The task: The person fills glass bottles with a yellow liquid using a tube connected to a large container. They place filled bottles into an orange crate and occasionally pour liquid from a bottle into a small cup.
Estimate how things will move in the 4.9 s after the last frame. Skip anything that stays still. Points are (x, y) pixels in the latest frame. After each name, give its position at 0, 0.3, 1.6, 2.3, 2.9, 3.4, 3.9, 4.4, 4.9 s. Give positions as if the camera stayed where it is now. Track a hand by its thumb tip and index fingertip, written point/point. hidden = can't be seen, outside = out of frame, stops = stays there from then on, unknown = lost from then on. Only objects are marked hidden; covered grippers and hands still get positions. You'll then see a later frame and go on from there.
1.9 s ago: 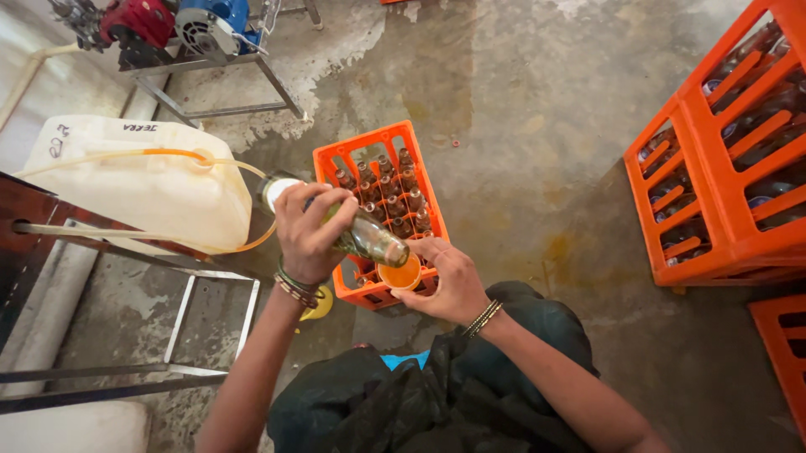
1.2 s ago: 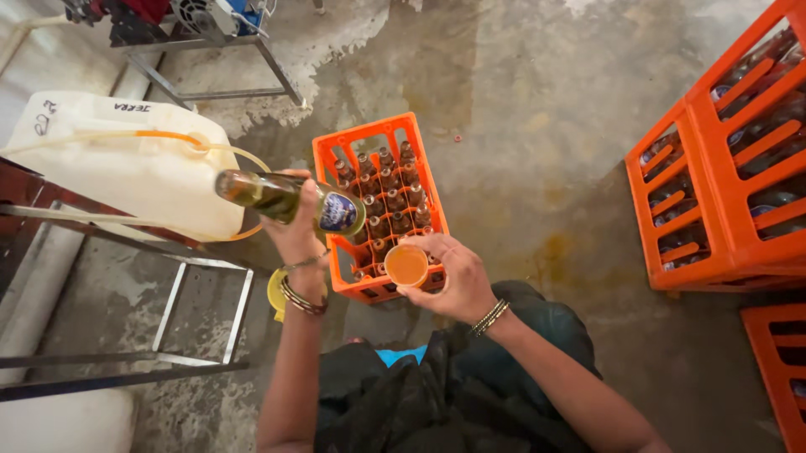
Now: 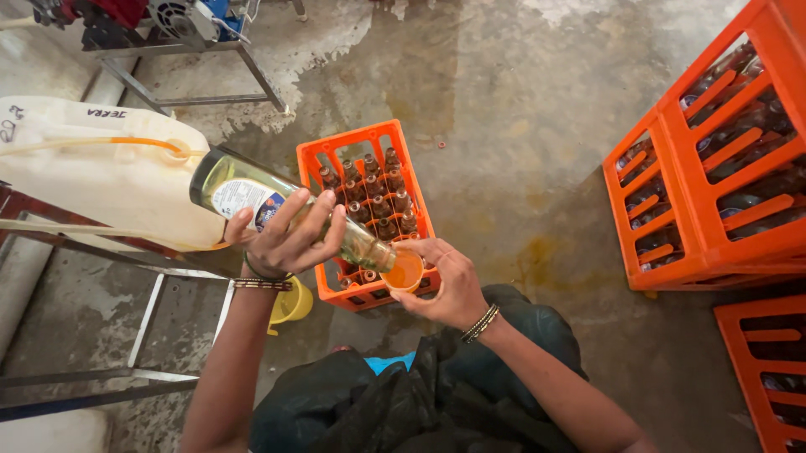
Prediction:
labelled glass bottle: (290, 211) (289, 208) (283, 199) (284, 193) (374, 238) (400, 277) (408, 292) (413, 291) (415, 289)
small clear plastic cup: (402, 271) (403, 269) (405, 267) (407, 265) (439, 270) (475, 241) (436, 257) (424, 268) (418, 272)
left hand: (337, 209)/(338, 213) (338, 206)/(336, 211) (340, 199)/(343, 204) (347, 199)/(348, 201) (396, 246)/(387, 218) (427, 283)/(415, 256) (430, 303)/(416, 278) (431, 303)/(414, 270) (433, 304)/(415, 270)
right hand: (394, 289)/(399, 243) (397, 288)/(401, 242) (399, 288)/(403, 242) (401, 287)/(407, 240) (432, 292)/(441, 246) (474, 266)/(476, 212) (448, 282)/(429, 233) (440, 287)/(410, 243) (437, 292)/(404, 249)

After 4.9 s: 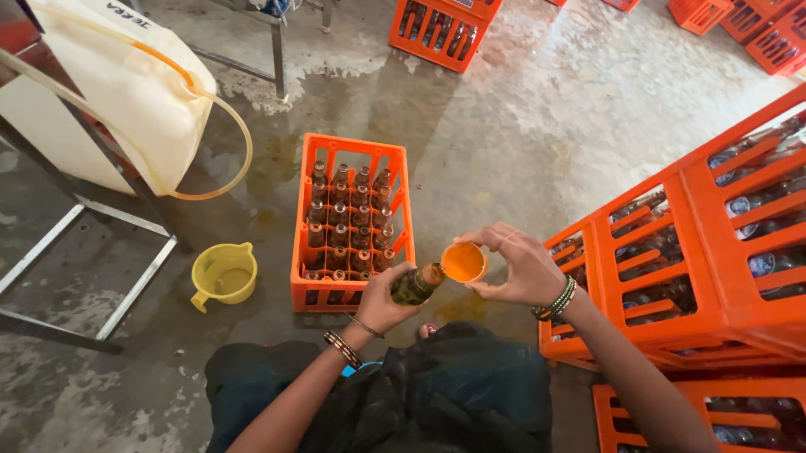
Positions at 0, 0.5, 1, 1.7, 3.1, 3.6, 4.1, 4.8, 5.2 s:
labelled glass bottle: (412, 286) (415, 287) (417, 287) (418, 286) (419, 285) (421, 286) (421, 285) (337, 247) (323, 220)
small clear plastic cup: (462, 263) (463, 264) (465, 262) (463, 262) (460, 262) (458, 265) (455, 265) (419, 225) (449, 265)
left hand: (425, 303)/(416, 269) (426, 304)/(417, 268) (428, 304)/(418, 268) (429, 304)/(418, 268) (432, 304)/(422, 276) (432, 305)/(423, 274) (432, 304)/(423, 273) (364, 249)/(352, 227) (338, 220)/(320, 208)
right hand: (471, 284)/(460, 240) (472, 284)/(459, 239) (472, 282)/(459, 239) (474, 279)/(457, 239) (474, 280)/(447, 243) (474, 282)/(442, 248) (472, 282)/(439, 250) (423, 243)/(415, 208) (458, 277)/(446, 246)

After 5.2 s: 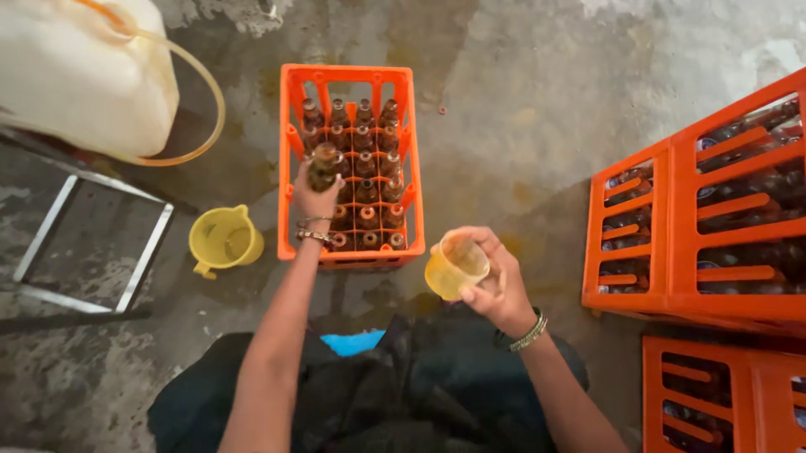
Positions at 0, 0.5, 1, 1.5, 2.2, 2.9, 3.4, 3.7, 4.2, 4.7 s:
labelled glass bottle: (322, 172) (323, 191) (317, 196) (316, 198) (312, 194) (322, 175) stops
small clear plastic cup: (456, 266) (482, 274) (491, 271) (544, 201) (521, 208) (508, 220) (507, 217) (505, 217) (500, 219) (498, 221)
labelled glass bottle: (340, 216) (340, 216) (340, 216) (340, 216) (340, 216) (336, 213) (342, 192) (339, 186) (339, 204) hidden
left hand: (338, 175)/(315, 161) (327, 193)/(310, 185) (324, 201)/(306, 193) (323, 205)/(300, 206) (316, 219)/(298, 208) (334, 225)/(347, 208) (322, 196)/(313, 171) (311, 187)/(298, 163) (330, 218)/(326, 199) (351, 226)/(364, 209)
right hand: (465, 289)/(456, 235) (496, 298)/(476, 243) (502, 296)/(485, 241) (520, 226)/(565, 182) (503, 224)/(542, 185) (491, 239)/(527, 194) (491, 235)/(528, 190) (486, 237)/(524, 190) (480, 240)/(519, 192) (479, 243)/(517, 193)

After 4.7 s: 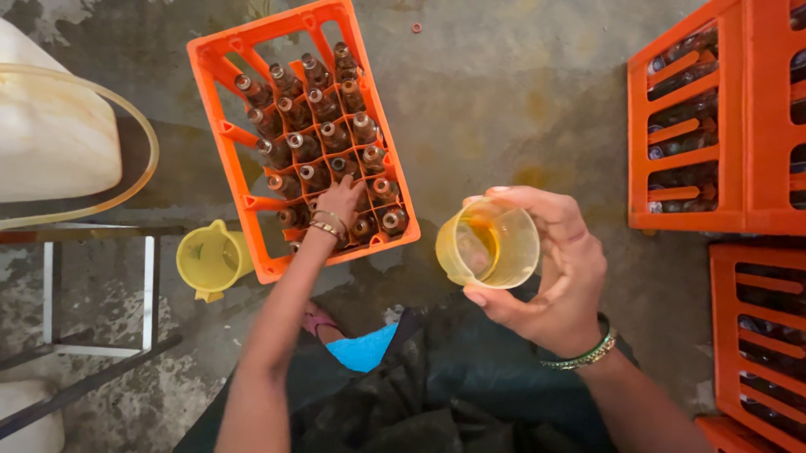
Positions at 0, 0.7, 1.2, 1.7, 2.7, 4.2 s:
small clear plastic cup: (487, 245) (488, 242) (496, 246) (498, 244) (496, 245) (506, 282)
labelled glass bottle: (354, 196) (337, 192) (350, 195) (353, 201) stops
labelled glass bottle: (383, 190) (383, 190) (383, 190) (380, 189) (373, 182) (342, 193)
left hand: (351, 208)/(359, 185) (318, 188)/(305, 173) (355, 205)/(355, 183) (382, 189)/(374, 180) (362, 179)/(349, 170) (240, 282)/(232, 273)
right hand: (466, 284)/(506, 193) (468, 280)/(507, 195) (475, 285)/(516, 196) (476, 284)/(515, 193) (475, 284)/(515, 194) (487, 297)/(499, 213)

